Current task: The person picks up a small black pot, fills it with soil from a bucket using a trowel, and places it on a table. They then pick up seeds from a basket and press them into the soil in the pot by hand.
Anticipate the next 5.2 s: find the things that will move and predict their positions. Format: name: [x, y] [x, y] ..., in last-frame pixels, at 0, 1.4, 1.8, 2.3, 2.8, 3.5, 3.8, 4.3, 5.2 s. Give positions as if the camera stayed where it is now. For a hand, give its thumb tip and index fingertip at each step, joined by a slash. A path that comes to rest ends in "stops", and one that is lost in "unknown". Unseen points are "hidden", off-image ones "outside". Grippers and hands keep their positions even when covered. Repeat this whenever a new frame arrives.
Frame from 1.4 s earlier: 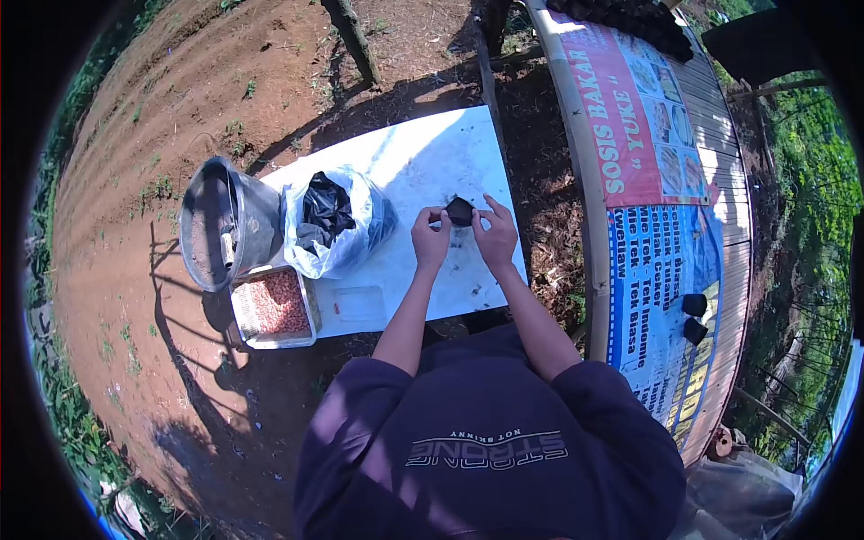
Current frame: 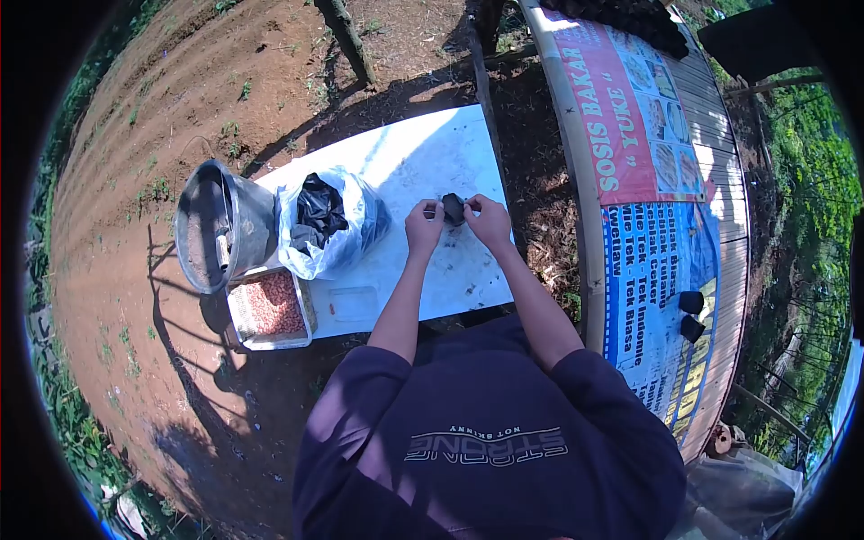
right hand: [465, 207]/[468, 203] [461, 209]/[467, 206] [468, 190]/[472, 190] [471, 188]/[475, 187] [454, 206]/[460, 198] [461, 204]/[462, 197] [461, 204]/[461, 197] [461, 201]/[463, 194] [454, 204]/[454, 200]

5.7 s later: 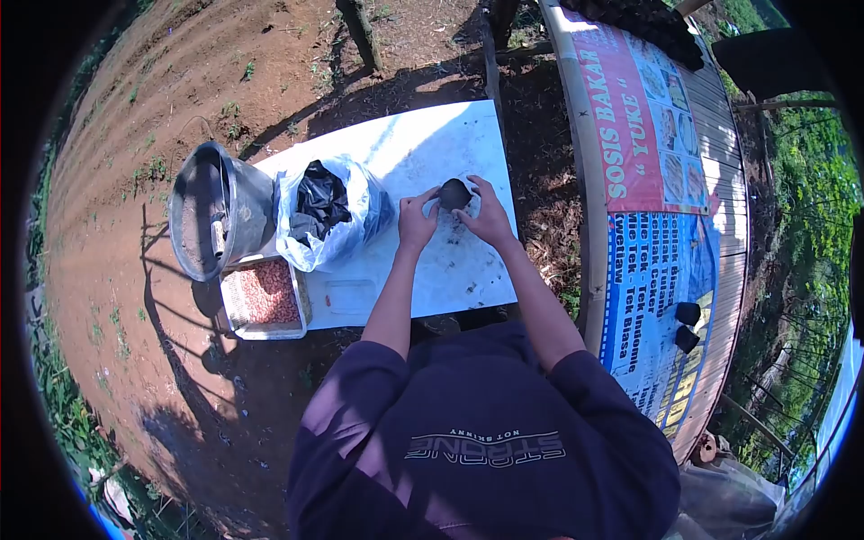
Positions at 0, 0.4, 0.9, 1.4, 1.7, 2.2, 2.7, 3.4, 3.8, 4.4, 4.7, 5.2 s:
left hand: [438, 206]/[439, 188] [434, 206]/[436, 193] [431, 212]/[429, 191] [416, 240]/[415, 236] [372, 266]/[374, 264] [342, 312]/[341, 307] [339, 346]/[335, 339] [272, 332]/[272, 326] [257, 319]/[258, 316] [264, 306]/[263, 297] [268, 302]/[264, 293] [273, 296]/[270, 291]
right hand: [457, 212]/[470, 175] [461, 214]/[466, 182] [459, 217]/[467, 184] [458, 236]/[464, 227] [418, 267]/[420, 262] [379, 314]/[382, 308] [372, 343]/[373, 338] [308, 332]/[306, 327] [291, 320]/[288, 315] [280, 314]/[276, 309] [290, 295]/[293, 291] [290, 293]/[296, 292]

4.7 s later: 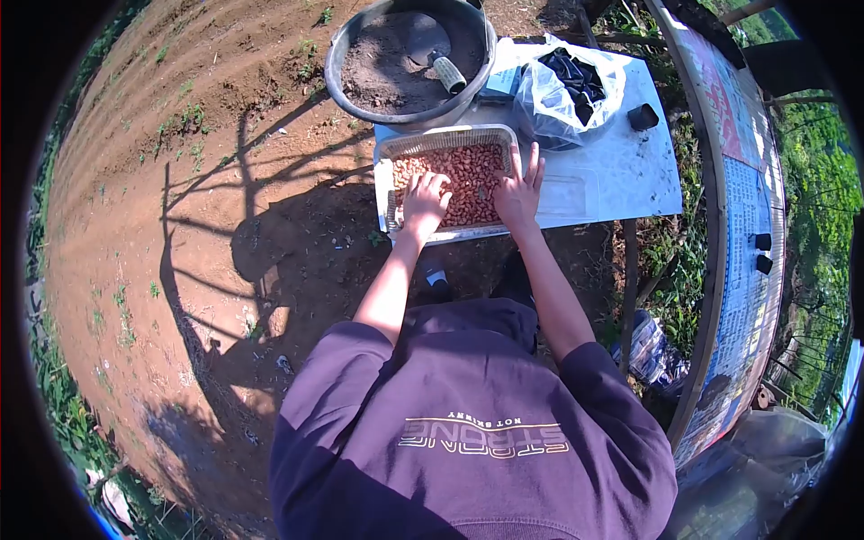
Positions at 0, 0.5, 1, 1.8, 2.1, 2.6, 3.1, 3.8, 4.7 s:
small pinkish seed: hidden hidden hidden [467, 171] [466, 171] [468, 169] [478, 164] [592, 135] [666, 139]
left hand: [449, 195]/[445, 182] [449, 192]/[445, 185] [455, 189]/[451, 178] [465, 177]/[462, 172] [465, 178]/[460, 169] [466, 178]/[463, 170] [473, 173]/[472, 165] [588, 141]/[584, 135] [665, 142]/[662, 135]
right hand: [499, 180]/[499, 177] [494, 180]/[496, 182] [477, 178]/[479, 172] [474, 179]/[473, 166] [474, 180]/[475, 168] [473, 177]/[474, 169] [482, 172]/[484, 165] [598, 140]/[597, 133] [666, 149]/[670, 143]

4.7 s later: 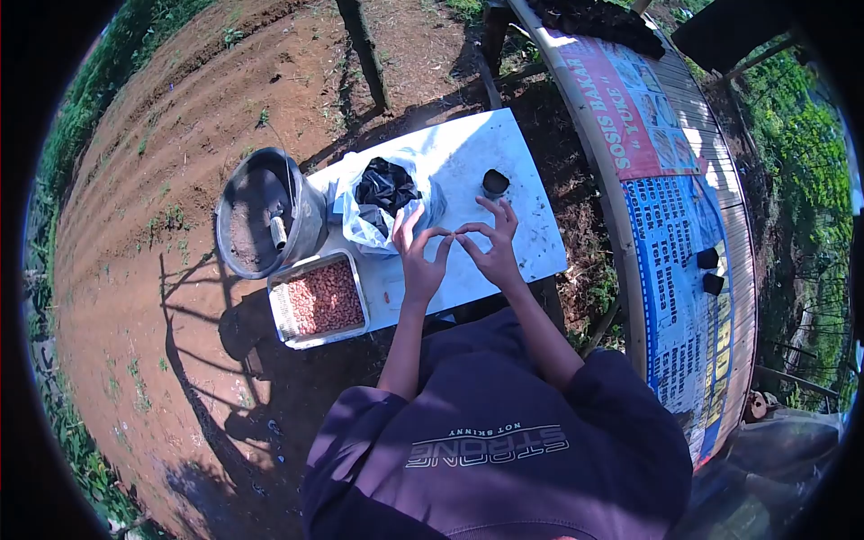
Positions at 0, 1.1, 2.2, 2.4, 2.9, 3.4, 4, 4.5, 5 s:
small pinkish seed: [454, 234] [514, 191] [484, 190] [487, 191] stops
left hand: [450, 238]/[444, 233] [515, 196]/[511, 189] [485, 193]/[480, 189] [487, 193]/[483, 190] [489, 196]/[484, 193] stops
right hand: [459, 242]/[462, 234] [519, 197]/[519, 189] [512, 199]/[495, 182] stops

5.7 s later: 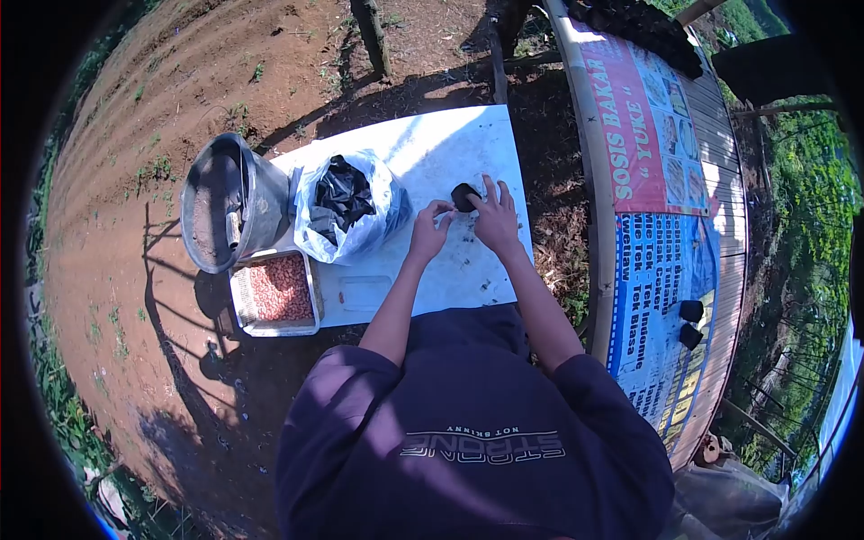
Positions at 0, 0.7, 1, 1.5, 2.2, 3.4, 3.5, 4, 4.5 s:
left hand: [454, 213]/[451, 208] [453, 211]/[449, 207] [457, 210]/[453, 207] [461, 212]/[456, 209] [461, 213]/[457, 210] [456, 205]/[449, 189] [455, 211]/[448, 196] stops

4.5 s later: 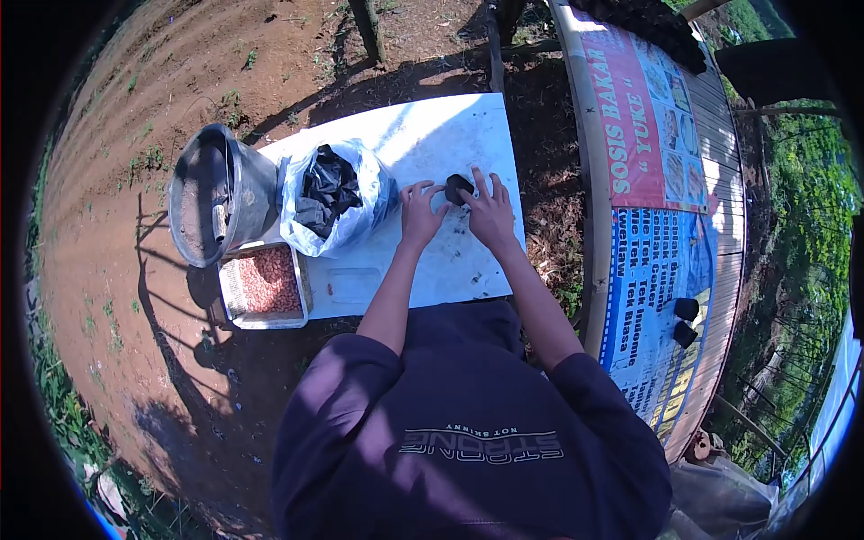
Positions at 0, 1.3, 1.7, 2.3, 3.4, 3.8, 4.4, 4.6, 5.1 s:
right hand: [478, 206]/[463, 192] [472, 199]/[460, 183] [481, 206]/[466, 198] [476, 213]/[456, 196] [481, 214]/[459, 188] [475, 209]/[463, 184] [470, 191]/[478, 187] [472, 192]/[478, 190] [482, 204]/[485, 202]

